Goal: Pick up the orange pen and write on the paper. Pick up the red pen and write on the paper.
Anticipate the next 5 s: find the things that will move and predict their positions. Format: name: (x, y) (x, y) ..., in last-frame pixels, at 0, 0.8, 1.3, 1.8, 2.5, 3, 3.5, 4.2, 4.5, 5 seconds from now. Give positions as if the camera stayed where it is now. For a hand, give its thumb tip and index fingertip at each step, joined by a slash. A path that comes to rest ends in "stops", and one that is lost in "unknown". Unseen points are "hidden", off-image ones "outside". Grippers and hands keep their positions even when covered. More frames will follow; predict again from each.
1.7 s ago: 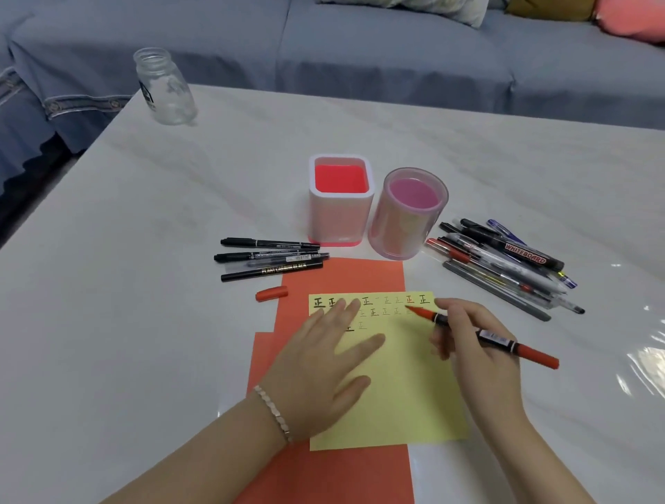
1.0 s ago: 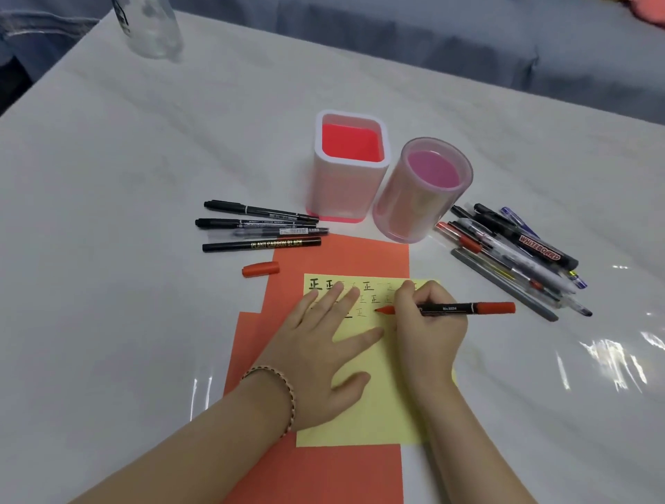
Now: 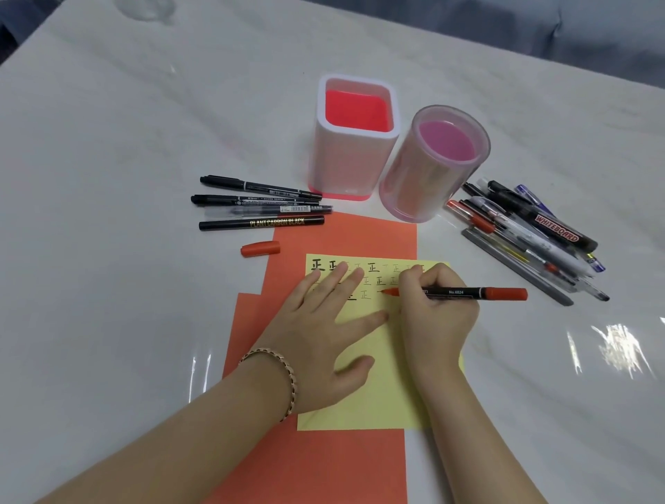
orange and black marker: (454, 293) (458, 293) (456, 292) (456, 293) (505, 323) (506, 336) (537, 348) (558, 317) (422, 262) (261, 228)
orange marker cap: (261, 248) (261, 248) (261, 248) (261, 248) (283, 251) (301, 253) (370, 302) (375, 282) (376, 276) (279, 253)
red gel pen: (506, 238) (506, 238) (506, 238) (506, 238) (506, 238) (506, 238) (506, 238) (506, 238) (506, 238) (472, 223)
left hand: (367, 356)/(383, 314) (367, 355)/(383, 313) (367, 355)/(383, 313) (367, 355)/(384, 313) (304, 276)/(309, 251) (295, 255)/(299, 243) (371, 300)/(394, 298) (506, 323)/(479, 364) (406, 268)/(403, 265) (222, 240)/(228, 233)
right hand: (411, 269)/(417, 299) (412, 273)/(419, 302) (410, 277)/(418, 302) (411, 279)/(418, 303) (450, 281)/(452, 312) (444, 293)/(444, 313) (563, 287)/(441, 308) (523, 276)/(480, 323) (425, 277)/(429, 290) (481, 222)/(478, 205)

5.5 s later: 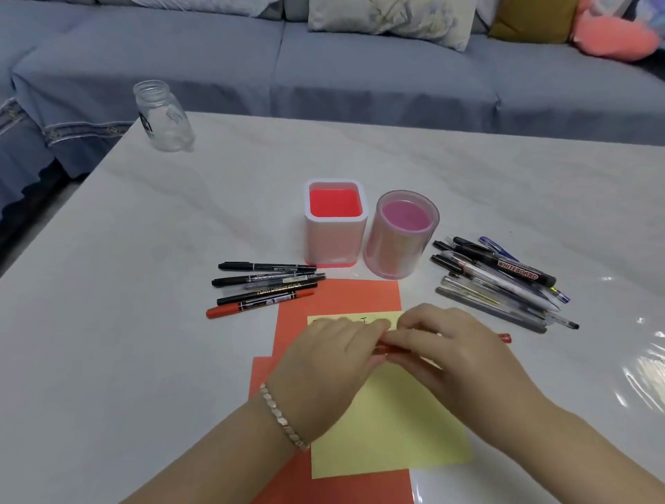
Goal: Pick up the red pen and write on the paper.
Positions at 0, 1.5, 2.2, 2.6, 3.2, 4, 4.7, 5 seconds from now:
red gel pen: (442, 344) (398, 386) (431, 328) (418, 330) (410, 329) stops
left hand: (382, 350)/(382, 325) (302, 355)/(301, 326) (338, 382)/(354, 361) stops
right hand: (386, 346)/(375, 331) (364, 395)/(370, 353) (397, 297)/(380, 314) (376, 321)/(387, 346) (370, 320)/(380, 345) (375, 323)/(383, 347) (372, 328)/(382, 349) (378, 329)/(386, 347)

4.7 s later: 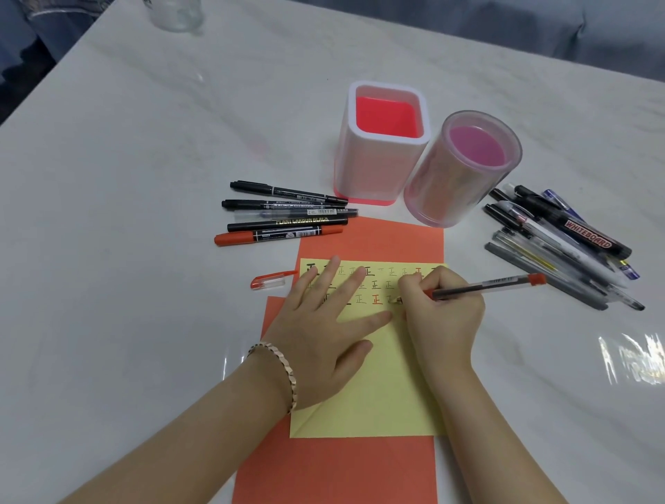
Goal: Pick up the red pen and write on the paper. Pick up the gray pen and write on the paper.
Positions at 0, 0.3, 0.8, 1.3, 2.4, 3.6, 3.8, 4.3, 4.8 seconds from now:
red gel pen: (471, 289) (473, 289) (504, 311) (504, 331) (631, 349) (286, 246) stops
clear pen cap with red clip: (271, 281) (271, 281) (287, 276) (307, 269) (509, 352) (238, 256) stops
gray pen: (545, 277) (545, 277) (545, 277) (545, 277) (545, 277) (470, 257) (490, 292) (494, 309) (521, 306)
left hand: (365, 336)/(386, 312) (365, 335)/(386, 313) (323, 293)/(334, 269) (307, 272)/(314, 265) (513, 319)/(518, 369) (439, 298)/(470, 295) (470, 320)/(453, 310) (421, 325)/(421, 302) (361, 334)/(368, 297)
right hand: (410, 280)/(421, 306) (418, 282)/(427, 305) (437, 279)/(447, 317) (501, 277)/(434, 289) (602, 302)/(550, 338) (489, 254)/(490, 244) (453, 262)/(463, 306) (455, 276)/(480, 333) (495, 272)/(471, 280)

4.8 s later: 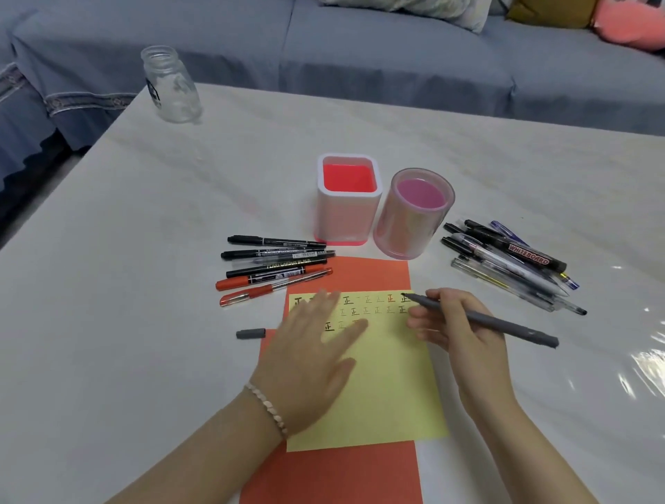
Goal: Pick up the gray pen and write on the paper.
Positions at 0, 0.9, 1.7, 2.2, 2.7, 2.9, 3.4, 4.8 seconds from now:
gray pen: (480, 319) (440, 313) (436, 313) (437, 313) (434, 313) (432, 312) (437, 312) (452, 342)
gray pen cap: (250, 334) (250, 334) (250, 334) (250, 334) (250, 334) (250, 334) (250, 334) (310, 329)
left hand: (343, 353)/(348, 322) (357, 378)/(368, 340) (358, 378)/(369, 340) (358, 378)/(368, 341) (358, 378)/(369, 340) (358, 378)/(369, 340) (357, 377)/(369, 341) (313, 328)/(327, 321)
right hand: (442, 290)/(423, 297) (393, 294)/(405, 325) (392, 297)/(404, 325) (394, 301)/(404, 327) (390, 299)/(400, 325) (391, 303)/(400, 327) (397, 307)/(405, 328) (437, 306)/(393, 323)

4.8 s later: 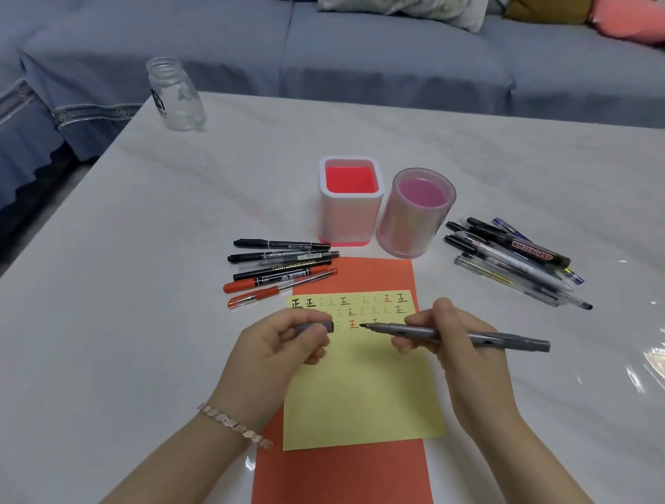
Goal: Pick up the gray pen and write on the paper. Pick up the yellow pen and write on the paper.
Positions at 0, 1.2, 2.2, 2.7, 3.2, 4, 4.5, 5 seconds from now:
gray pen: (455, 336) (458, 316) (293, 267) stops
gray pen cap: (316, 327) (395, 337) (245, 275) stops
yellow gel pen with clear barrel: (506, 282) (506, 282) (438, 315) (434, 309) (462, 321) (460, 303) (449, 312) (451, 313)
left hand: (319, 326)/(333, 320) (414, 333)/(422, 338) (396, 307)/(402, 292) (391, 322)/(390, 337) (299, 313)/(300, 323) (377, 370)/(381, 335) stops
right hand: (439, 301)/(397, 319) (419, 328)/(422, 335) (392, 311)/(384, 305) (389, 279)/(414, 318) (429, 287)/(423, 312) (411, 270)/(412, 307) (403, 289)/(413, 320) (401, 291)/(412, 321)

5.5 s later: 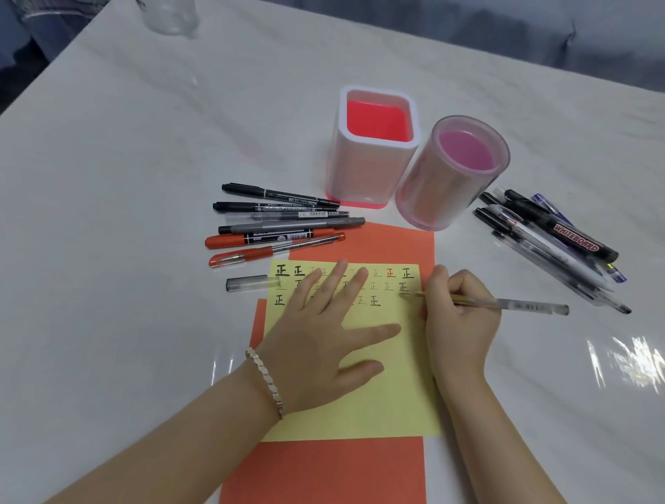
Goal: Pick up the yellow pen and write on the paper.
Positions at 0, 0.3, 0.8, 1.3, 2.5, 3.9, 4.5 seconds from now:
yellow gel pen with clear barrel: (485, 302) (484, 311) (484, 321) (510, 340) (515, 337) outside hidden
clear grayish pen cap: (251, 284) (251, 284) (251, 284) (251, 284) (344, 318) hidden hidden
left hand: (381, 357)/(393, 325) (382, 355)/(393, 329) (381, 356)/(393, 330) (340, 313)/(346, 284) (352, 328)/(365, 312) outside outside
right hand: (436, 269)/(438, 309) (429, 275)/(437, 314) (430, 290)/(449, 329) (449, 294)/(454, 333) (521, 290)/(455, 320) outside outside

